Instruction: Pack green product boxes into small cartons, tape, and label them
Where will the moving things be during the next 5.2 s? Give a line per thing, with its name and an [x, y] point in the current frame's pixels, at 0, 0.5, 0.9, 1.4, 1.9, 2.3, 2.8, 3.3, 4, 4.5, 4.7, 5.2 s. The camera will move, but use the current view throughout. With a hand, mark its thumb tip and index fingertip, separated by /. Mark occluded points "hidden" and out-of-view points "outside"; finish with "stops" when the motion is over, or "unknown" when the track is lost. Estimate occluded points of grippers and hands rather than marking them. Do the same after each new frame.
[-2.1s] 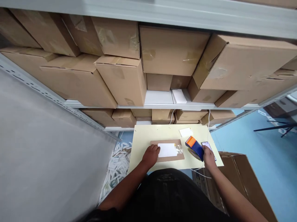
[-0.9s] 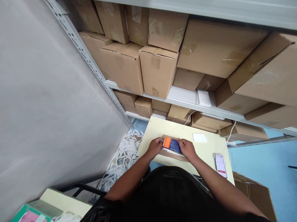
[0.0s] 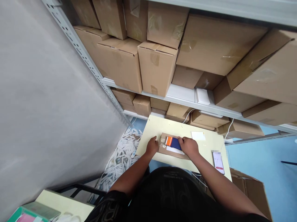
small cardboard carton: [173, 149] [175, 148] [177, 145] [177, 145] [177, 144] [174, 145] [174, 139] [177, 132] stops
orange and blue tape dispenser: [174, 142] [175, 142] [207, 151] [199, 150] [198, 160] [195, 148] [199, 149] [195, 148] [201, 161] [209, 160] [208, 156] [193, 167]
left hand: [157, 141]/[157, 136] [166, 151]/[165, 138] [166, 151]/[165, 138] [166, 151]/[165, 137] [166, 151]/[164, 137] [161, 154]/[158, 142] [161, 140]/[160, 139] [161, 139]/[160, 135] [200, 148]/[195, 150] [205, 150]/[201, 151] [201, 144]/[200, 146] [193, 145]/[192, 142]
right hand: [179, 137]/[182, 144] [179, 136]/[183, 143] [209, 144]/[212, 153] [200, 144]/[203, 151] [199, 153]/[200, 160] [193, 154]/[195, 150] [184, 141]/[184, 144] [192, 153]/[194, 153] [202, 165]/[202, 169] [209, 160]/[209, 167] [208, 154]/[208, 162] [196, 162]/[189, 166]

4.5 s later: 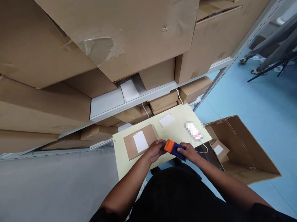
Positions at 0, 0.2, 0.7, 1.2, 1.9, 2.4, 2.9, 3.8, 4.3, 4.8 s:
small cardboard carton: [141, 141] [141, 141] [141, 141] [141, 141] [141, 141] [141, 141] [141, 142] [142, 141] [136, 150] [136, 153]
orange and blue tape dispenser: [175, 149] [174, 145] [173, 159] [167, 161] [167, 162] [165, 159] [162, 161] [167, 166] [158, 144] [160, 161]
left hand: [167, 143]/[167, 144] [164, 137]/[165, 139] [166, 136]/[165, 133] [160, 138]/[160, 135] [164, 152]/[164, 152] [166, 168]/[169, 168] [127, 160]/[135, 148] [156, 155]/[149, 141] [149, 161]/[144, 146] [153, 157]/[142, 146]
right hand: [176, 149]/[182, 152] [175, 142]/[181, 147] [176, 150]/[173, 158] [170, 153]/[165, 157] [168, 153]/[163, 156] [165, 155]/[163, 159] [166, 152]/[161, 156] [168, 154]/[162, 158] [159, 136]/[157, 141] [165, 152]/[160, 155]

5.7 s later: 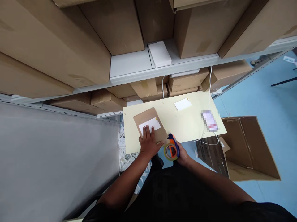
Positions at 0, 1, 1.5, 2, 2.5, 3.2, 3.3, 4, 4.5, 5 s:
small cardboard carton: [150, 126] [152, 125] [151, 122] [149, 121] [151, 119] [150, 121] [150, 121] [152, 123] [150, 131] [152, 131]
orange and blue tape dispenser: hidden [172, 128] [172, 133] [170, 145] [167, 157] [163, 95] [145, 77] [128, 58] stops
left hand: [163, 141]/[153, 128] [156, 144]/[148, 128] [155, 137]/[150, 125] [155, 134]/[149, 124] [155, 133]/[149, 123] [164, 132]/[151, 122] [164, 132]/[151, 122] [162, 140]/[154, 125] [138, 144]/[137, 129] [135, 122]/[139, 123]

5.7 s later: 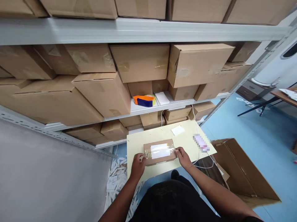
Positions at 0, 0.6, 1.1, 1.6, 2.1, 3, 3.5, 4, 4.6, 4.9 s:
white shipping label with yellow mark: [178, 130] [178, 130] [179, 128] [179, 127] [176, 127] [174, 125] [170, 127] [161, 125] [165, 134] [160, 149]
white shipping label: hidden hidden hidden hidden hidden [181, 127] [180, 128] [172, 128] [179, 130] [179, 130]
left hand: [145, 156]/[145, 155] [174, 136]/[174, 136] [174, 133]/[175, 133] [180, 133]/[178, 131] [181, 131]/[181, 132] [170, 123]/[169, 125] [168, 125]/[168, 127] [157, 126]/[157, 129] [163, 143]/[163, 144] [153, 159]/[154, 157]
right hand: [177, 150]/[177, 151] [184, 153]/[185, 156] [188, 150]/[188, 153] [186, 149]/[186, 152] [188, 149]/[188, 151] [179, 132]/[177, 132] [173, 132]/[172, 126] [175, 131]/[173, 125] [170, 131]/[166, 136] [160, 145]/[160, 146]

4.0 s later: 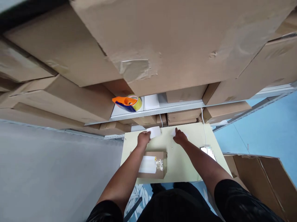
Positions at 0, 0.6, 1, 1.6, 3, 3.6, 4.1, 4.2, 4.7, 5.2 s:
white shipping label with yellow mark: [154, 132] [141, 159] [121, 186] [114, 204] [123, 201] [125, 201] [124, 204] [122, 206] [109, 205] [108, 198]
white shipping label: [174, 132] [179, 137] stops
left hand: [150, 132]/[149, 136] [132, 175]/[133, 174] [103, 204]/[107, 199] outside outside outside outside outside [108, 215]/[107, 221] [102, 207]/[102, 209]
right hand: [176, 137]/[176, 128] [149, 156]/[146, 157] [115, 187]/[123, 180] [100, 217]/[116, 196] [122, 201]/[131, 184] [122, 203]/[131, 187] [122, 204]/[131, 187] [120, 206]/[129, 188] [114, 218]/[118, 211] [115, 196]/[116, 201]

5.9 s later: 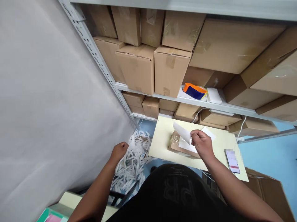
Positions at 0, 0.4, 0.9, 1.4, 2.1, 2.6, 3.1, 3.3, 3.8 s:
small cardboard carton: [184, 145] [184, 145] [184, 145] [184, 145] [187, 144] [188, 142] [222, 134] [268, 147] outside
white shipping label with yellow mark: [182, 133] [187, 132] [193, 140] [187, 143] [186, 142] [188, 140] [221, 131] [262, 143] outside
translucent label backing paper: [131, 141] [135, 125] hidden hidden hidden hidden hidden hidden hidden
left hand: [127, 146]/[126, 149] [134, 133]/[134, 134] [185, 137]/[181, 141] [180, 140]/[177, 141] [176, 140]/[176, 132] [178, 139]/[177, 136] [208, 128]/[204, 124] [250, 138]/[241, 131] outside
right hand: [191, 133]/[190, 136] [199, 135]/[196, 138] [204, 151]/[201, 148] [194, 150]/[191, 148] [198, 149]/[197, 142] [202, 148]/[198, 147] [243, 143]/[233, 139] [291, 161]/[273, 154] outside

